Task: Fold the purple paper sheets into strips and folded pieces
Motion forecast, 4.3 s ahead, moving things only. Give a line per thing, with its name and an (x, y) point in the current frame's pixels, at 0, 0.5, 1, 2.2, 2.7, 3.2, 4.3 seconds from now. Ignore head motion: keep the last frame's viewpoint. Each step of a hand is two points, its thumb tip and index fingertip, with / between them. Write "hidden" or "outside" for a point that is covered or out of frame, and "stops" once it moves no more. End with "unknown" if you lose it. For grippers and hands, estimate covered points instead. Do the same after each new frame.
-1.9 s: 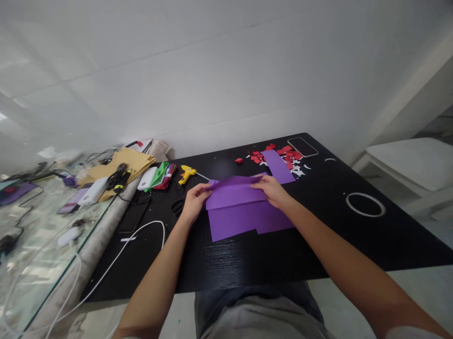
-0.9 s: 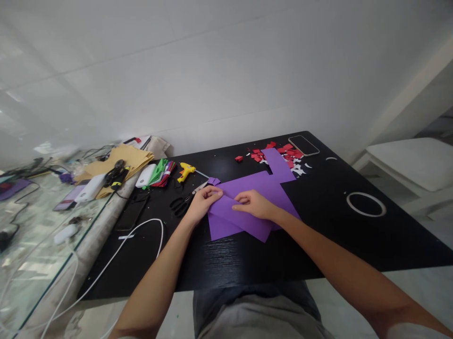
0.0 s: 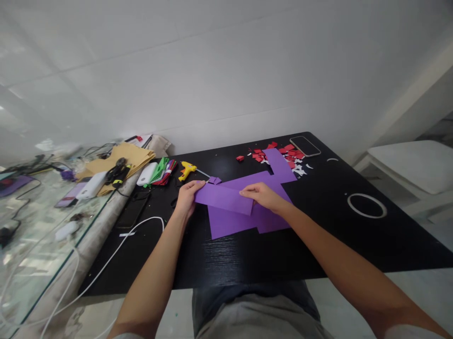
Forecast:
purple paper piece: (224, 199) (225, 191) (237, 218) (242, 218) (244, 221) (238, 209) (206, 197)
left hand: (207, 182)/(205, 185) (205, 180)/(203, 180) (226, 193)/(220, 188) (230, 195)/(226, 200) (233, 198)/(227, 204) (226, 191)/(222, 198) (198, 178)/(195, 180)
right hand: (238, 193)/(239, 199) (243, 183)/(245, 189) (230, 204)/(232, 209) (239, 186)/(238, 194) (239, 185)/(243, 192) (236, 189)/(245, 201) (230, 199)/(234, 210)

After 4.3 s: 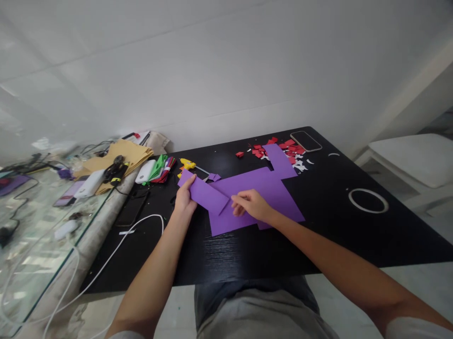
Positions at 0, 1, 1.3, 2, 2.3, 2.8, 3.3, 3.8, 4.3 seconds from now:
purple paper piece: (205, 194) (233, 200) (237, 193) (235, 194) (235, 193) (236, 193) (235, 194) (233, 194) (231, 201)
left hand: (197, 175)/(194, 177) (208, 189)/(208, 186) (203, 191)/(197, 194) (211, 189)/(216, 184) (211, 190)/(215, 180) (210, 191)/(206, 182) (208, 189)/(202, 186) (220, 183)/(219, 184) (222, 186)/(220, 180)
right hand: (229, 195)/(234, 206) (234, 190)/(225, 200) (240, 182)/(229, 190) (237, 186)/(230, 192) (237, 186)/(231, 193) (237, 186)/(229, 190) (237, 186)/(233, 192) (235, 189)/(232, 188) (236, 188)/(240, 177)

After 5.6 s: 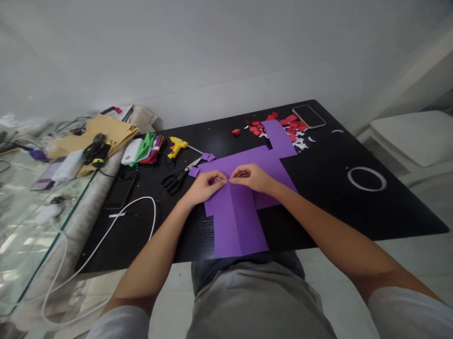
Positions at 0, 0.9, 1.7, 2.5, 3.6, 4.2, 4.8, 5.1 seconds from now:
purple paper piece: (236, 218) (234, 221) (233, 217) (226, 199) (221, 191) (224, 182) (224, 183) (225, 173)
left hand: (229, 182)/(227, 184) (227, 181)/(226, 185) (227, 177)/(225, 180) (215, 164)/(214, 169) (207, 160)/(208, 169) (207, 161)/(201, 176) (205, 159)/(199, 174) (212, 161)/(210, 175)
right hand: (229, 182)/(231, 181) (228, 182)/(229, 183) (229, 176)/(229, 177) (231, 168)/(234, 169) (229, 167)/(235, 171) (234, 162)/(236, 168) (227, 168)/(230, 175) (232, 164)/(238, 175)

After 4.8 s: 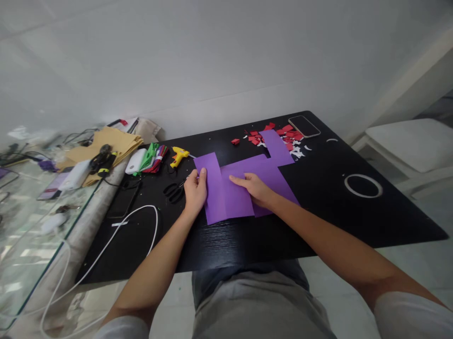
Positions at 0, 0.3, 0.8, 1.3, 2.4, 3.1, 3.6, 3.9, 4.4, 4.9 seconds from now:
purple paper piece: (225, 191) (226, 182) (226, 181) (225, 181) (239, 168) (248, 158) (239, 165) (241, 164) (248, 152) (255, 147)
purple paper strip: hidden hidden hidden hidden (206, 166) (203, 167) (215, 174) (218, 190) stops
black-handled scissors: (175, 191) (175, 191) (175, 191) (175, 191) (175, 191) (175, 191) (175, 191) (175, 191) (184, 181) (192, 157)
left hand: (207, 168)/(201, 182) (213, 170)/(211, 183) (209, 171)/(206, 186) (207, 168)/(205, 181) (206, 168)/(201, 182) (201, 167)/(199, 178) (215, 175)/(212, 180) (197, 175)/(196, 176) (177, 192)/(176, 188) (191, 173)/(183, 171)
right hand: (228, 177)/(231, 183) (232, 173)/(238, 183) (238, 168)/(247, 185) (230, 174)/(244, 187) (239, 169)/(248, 184) (244, 161)/(256, 177) (235, 167)/(245, 180) (232, 171)/(240, 177) (247, 153)/(252, 160) (259, 143)/(249, 152)

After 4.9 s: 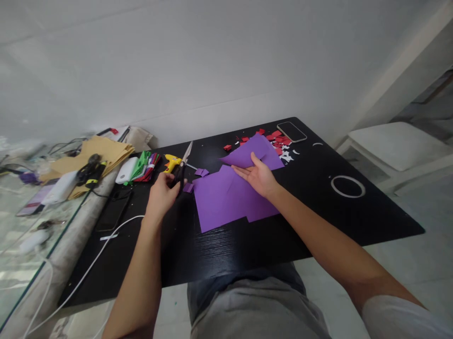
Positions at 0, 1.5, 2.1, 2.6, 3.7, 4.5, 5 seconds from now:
purple paper piece: (246, 153) (242, 157) (242, 157) (243, 156) (242, 158) (236, 170) (234, 173)
black-handled scissors: (180, 168) (210, 181) (211, 181) (211, 181) (184, 175) (176, 179) (176, 184)
left hand: (183, 181)/(175, 179) (208, 193)/(205, 195) (206, 193)/(204, 196) (208, 192)/(204, 197) (187, 185)/(181, 190) (174, 193)/(170, 192) (169, 193)/(166, 188)
right hand: (249, 149)/(240, 158) (241, 158)/(237, 160) (240, 159)/(240, 161) (241, 159)/(240, 161) (241, 157)/(239, 161) (234, 165)/(243, 172) (234, 167)/(243, 172)

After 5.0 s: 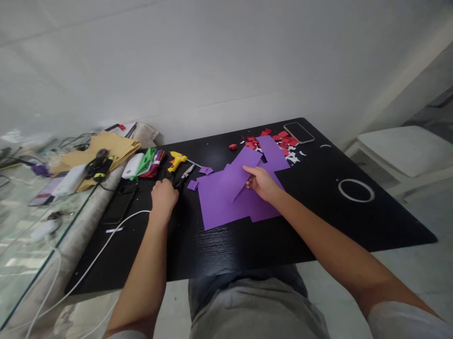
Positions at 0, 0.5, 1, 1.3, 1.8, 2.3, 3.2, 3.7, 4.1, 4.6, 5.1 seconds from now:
purple paper piece: (239, 172) (228, 193) (223, 198) (216, 208) (217, 209) (213, 208) (210, 222) (207, 221) (203, 222) stops
left hand: (173, 189)/(170, 184) (220, 193)/(225, 179) (218, 187)/(215, 175) (221, 181)/(226, 183) (218, 180)/(232, 200) (227, 188)/(228, 196) (226, 189)/(220, 194) (223, 188)/(219, 192) (223, 190)/(221, 193) (222, 190)/(220, 193) (224, 194)/(221, 195)
right hand: (239, 166)/(248, 171) (228, 186)/(233, 185) (234, 177)/(236, 177) (229, 186)/(231, 182) (228, 185)/(231, 182) (228, 185)/(229, 180) (223, 190)/(225, 188) (223, 193)/(222, 186) (222, 193)/(223, 188) stops

